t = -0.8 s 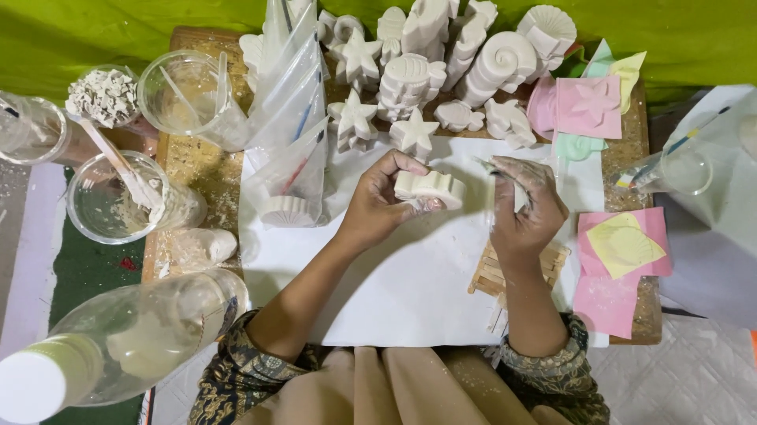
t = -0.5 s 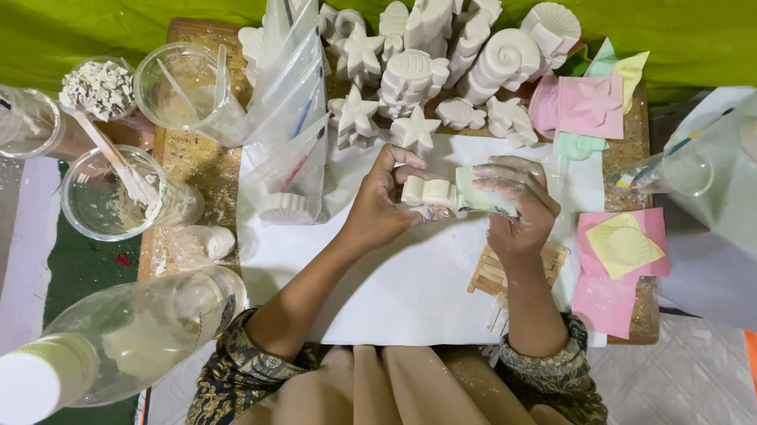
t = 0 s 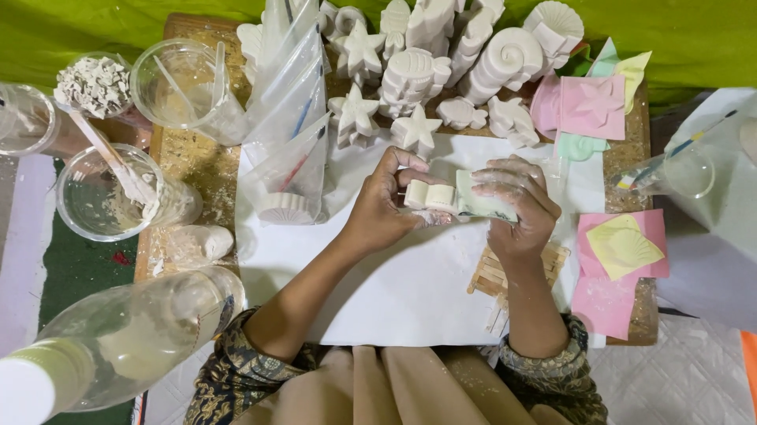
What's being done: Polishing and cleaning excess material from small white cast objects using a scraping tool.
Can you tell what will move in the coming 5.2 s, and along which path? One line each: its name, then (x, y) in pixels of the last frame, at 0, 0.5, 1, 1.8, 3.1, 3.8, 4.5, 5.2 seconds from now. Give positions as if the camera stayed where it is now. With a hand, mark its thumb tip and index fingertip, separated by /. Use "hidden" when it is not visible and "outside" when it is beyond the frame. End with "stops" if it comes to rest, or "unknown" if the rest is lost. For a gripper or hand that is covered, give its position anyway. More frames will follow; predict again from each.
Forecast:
pale green folded sandpaper: (485, 196) (502, 182) (488, 195) (485, 195) (483, 192) (499, 176) (490, 180) (496, 174)
right hand: (487, 187)/(473, 195) (512, 174)/(491, 181) (496, 178)/(479, 195) (486, 185)/(473, 196) (484, 186)/(471, 189) (501, 172)/(491, 168) (496, 172)/(477, 178) (509, 175)/(485, 171)

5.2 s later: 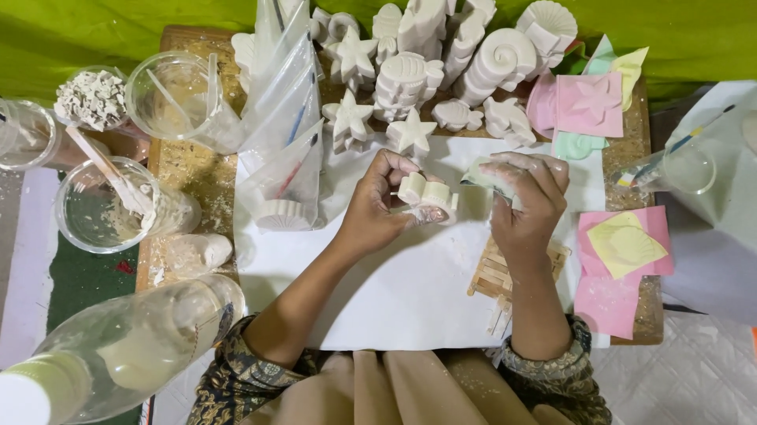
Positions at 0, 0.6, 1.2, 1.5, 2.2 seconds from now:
pale green folded sandpaper: (490, 178) (488, 181) (493, 172) (458, 192) (476, 182)
left hand: (441, 216)/(416, 173) (444, 215)/(416, 172) (437, 207)/(415, 163) (433, 201)/(420, 152) (402, 161)/(437, 157)
right hand: (503, 179)/(478, 175) (505, 170)/(481, 174) (498, 170)/(480, 164) (458, 194)/(451, 186) (477, 181)/(471, 161)

